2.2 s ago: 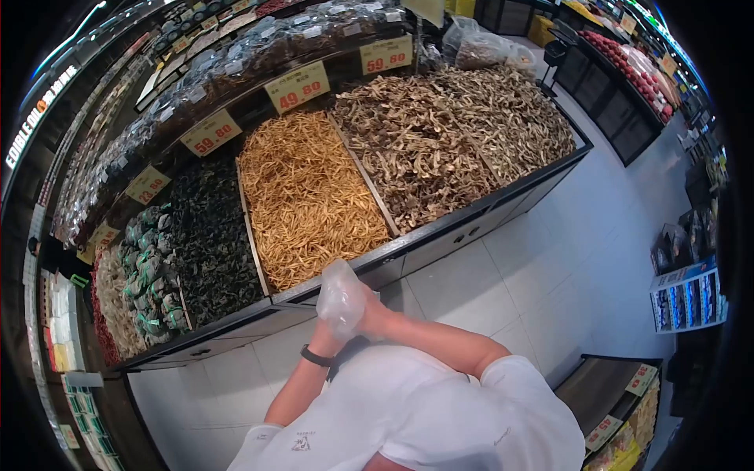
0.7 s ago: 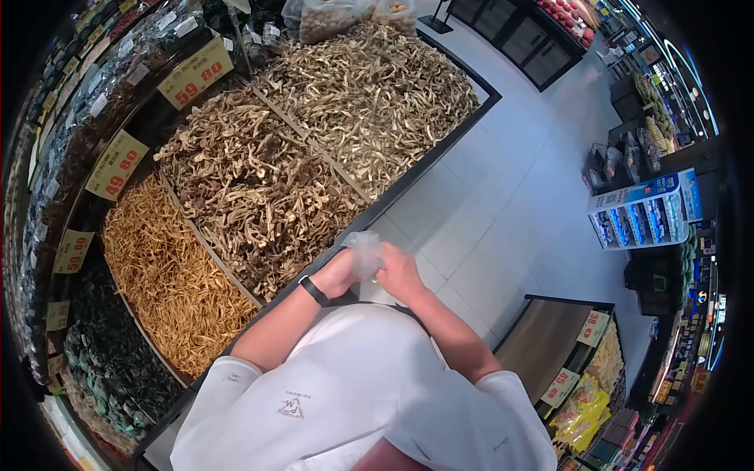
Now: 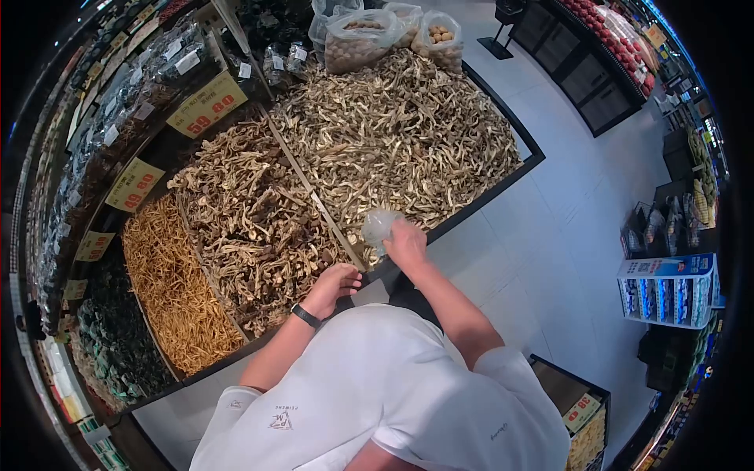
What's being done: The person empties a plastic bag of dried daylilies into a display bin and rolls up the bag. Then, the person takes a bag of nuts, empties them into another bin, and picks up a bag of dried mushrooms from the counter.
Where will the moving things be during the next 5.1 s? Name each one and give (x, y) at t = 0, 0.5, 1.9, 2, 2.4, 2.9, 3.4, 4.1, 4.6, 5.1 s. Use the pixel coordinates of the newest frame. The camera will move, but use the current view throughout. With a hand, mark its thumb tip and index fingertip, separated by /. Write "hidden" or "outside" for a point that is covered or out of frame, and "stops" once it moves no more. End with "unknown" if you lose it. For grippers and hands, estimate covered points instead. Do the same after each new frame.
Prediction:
crumpled empty clear plastic bag: (381, 228) (378, 241) (265, 302) (247, 311) (208, 328) (339, 263) (376, 244) stops
left hand: (350, 268)/(356, 271) (363, 251)/(367, 254) (399, 442)/(335, 386) (419, 405)/(358, 359) outside/(302, 413) (331, 274)/(309, 285) (326, 273)/(320, 290) (357, 267)/(352, 282) (384, 264)/(378, 277) (389, 279)/(386, 292)
right hand: (387, 237)/(395, 229) (378, 267)/(387, 258) (336, 312)/(313, 282) (334, 330)/(301, 293) (379, 435)/(338, 393) (398, 231)/(407, 239) (389, 243)/(400, 236) (393, 240)/(406, 242) (396, 239)/(406, 242) (399, 243)/(407, 244)

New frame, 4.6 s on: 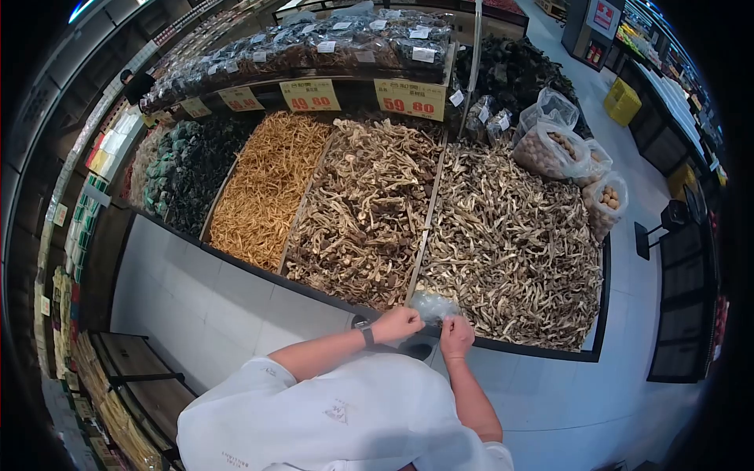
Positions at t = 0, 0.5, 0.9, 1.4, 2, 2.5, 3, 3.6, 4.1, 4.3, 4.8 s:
left hand: (423, 325)/(410, 328) (416, 338)/(404, 343) (399, 342)/(389, 343) (330, 367)/(326, 368) (302, 388)/(301, 389) (317, 397)/(314, 397) (409, 427)/(401, 424) (486, 428)/(479, 423) (541, 388)/(535, 384) (555, 383)/(549, 381) (609, 381)/(603, 379)
right hand: (448, 318)/(452, 326) (447, 322)/(450, 328) (443, 322)/(449, 328) (437, 331)/(443, 331) (429, 350)/(440, 332) (427, 366)/(436, 348) (465, 454)/(464, 454) (483, 448)/(474, 451) (514, 446)/(507, 449) (522, 443)/(517, 445) (562, 442)/(556, 443)

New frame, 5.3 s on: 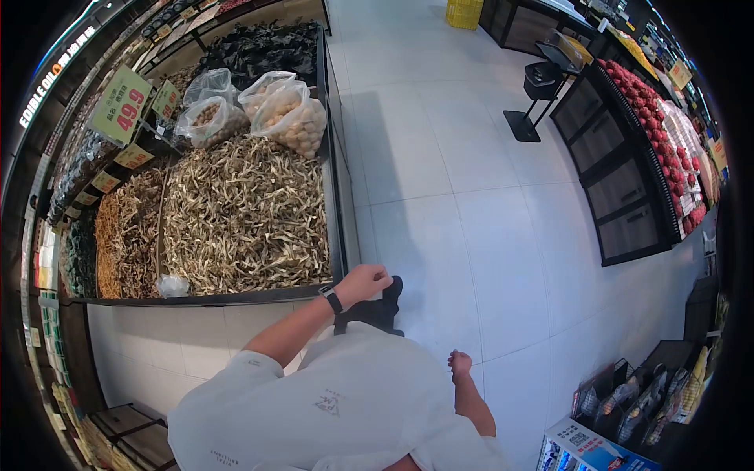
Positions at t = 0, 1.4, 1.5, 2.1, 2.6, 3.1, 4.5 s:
clear plastic bag of walnuts: (292, 122) (292, 122) (292, 122) (291, 121) (282, 111) (281, 108) (349, 61)
left hand: (390, 281)/(384, 284) (315, 140)/(315, 141) (310, 135)/(305, 137) (284, 134)/(272, 138) (271, 122)/(257, 129) (263, 118)/(250, 121) (315, 66)/(319, 67)
right hand: (455, 349)/(450, 355) (441, 145)/(442, 151) (430, 132)/(432, 137) (333, 94)/(321, 87) (295, 100)/(281, 94) (289, 93)/(282, 96) (352, 54)/(349, 59)

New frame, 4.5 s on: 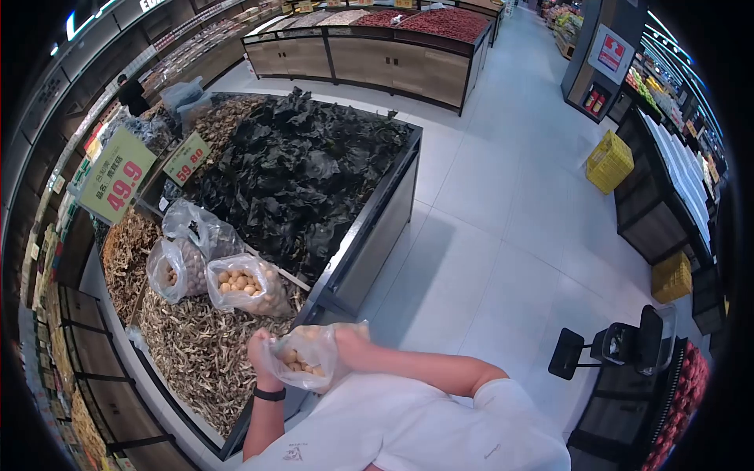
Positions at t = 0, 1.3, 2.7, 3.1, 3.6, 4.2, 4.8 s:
clear plastic bag of walnuts: (306, 358) (466, 171) (449, 79) (418, 61) (392, 42) (354, 40) (314, 44)
left hand: (265, 334)/(265, 344) (444, 152)/(445, 158) (429, 76)/(433, 76) (400, 59)/(403, 60) (374, 47)/(379, 46) (340, 50)/(343, 48) (302, 54)/(304, 51)
right hand: (325, 342)/(316, 346) (484, 174)/(474, 182) (457, 74)/(454, 78) (425, 56)/(422, 62) (389, 43)/(391, 47) (354, 37)/(356, 41) (315, 43)/(317, 45)

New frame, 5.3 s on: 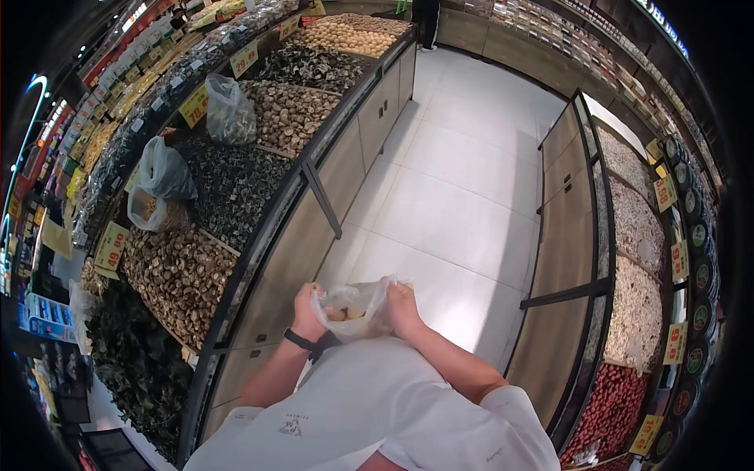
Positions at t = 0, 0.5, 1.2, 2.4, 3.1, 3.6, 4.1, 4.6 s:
clear plastic bag of walnuts: (353, 310) (401, 215) (409, 114) (415, 39) (382, 21) (378, 21) (368, 31) (365, 35)
left hand: (314, 286)/(317, 295) (367, 195)/(370, 200) (384, 99)/(386, 100) (394, 36)/(397, 36) (358, 19)/(362, 19) (351, 20)/(355, 19) (335, 35)/(339, 34) (352, 38)/(351, 44)
right hand: (386, 284)/(378, 293) (430, 199)/(421, 207) (431, 110)/(425, 115) (427, 32)/(424, 36) (387, 15)/(384, 18) (378, 15)/(375, 17) (366, 18)/(364, 20) (371, 28)/(369, 30)

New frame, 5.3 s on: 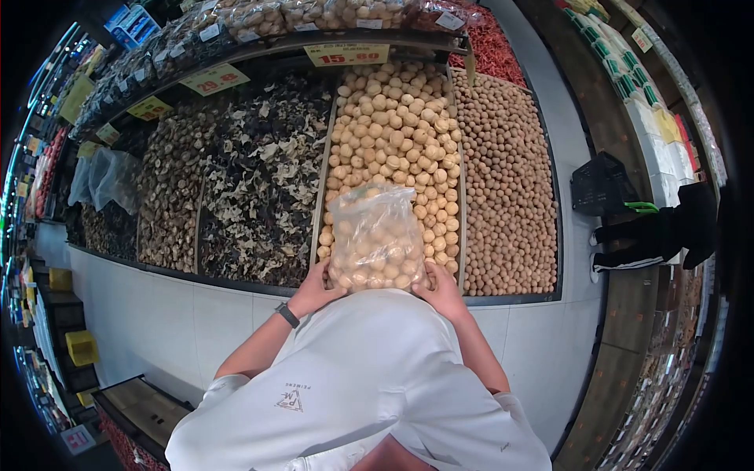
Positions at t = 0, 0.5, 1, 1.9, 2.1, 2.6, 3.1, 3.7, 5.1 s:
clear plastic bag of walnuts: (377, 243) (375, 243) (376, 245) (377, 239) (385, 231) (388, 207) (384, 202) (385, 168) (411, 146)
left hand: (347, 290)/(337, 261) (339, 299)/(332, 277) (334, 293)/(331, 289) (332, 260)/(335, 263) (341, 232)/(344, 236) (320, 173)/(326, 173) (326, 158)/(330, 157) (338, 98)/(344, 98) (383, 151)/(362, 135)
right hand: (415, 287)/(427, 263) (422, 295)/(430, 274) (428, 291)/(430, 279) (427, 289)/(430, 289) (420, 285)/(425, 286) (424, 249)/(426, 254) (423, 227)/(423, 235) (408, 211)/(438, 175) (445, 134)/(444, 132)

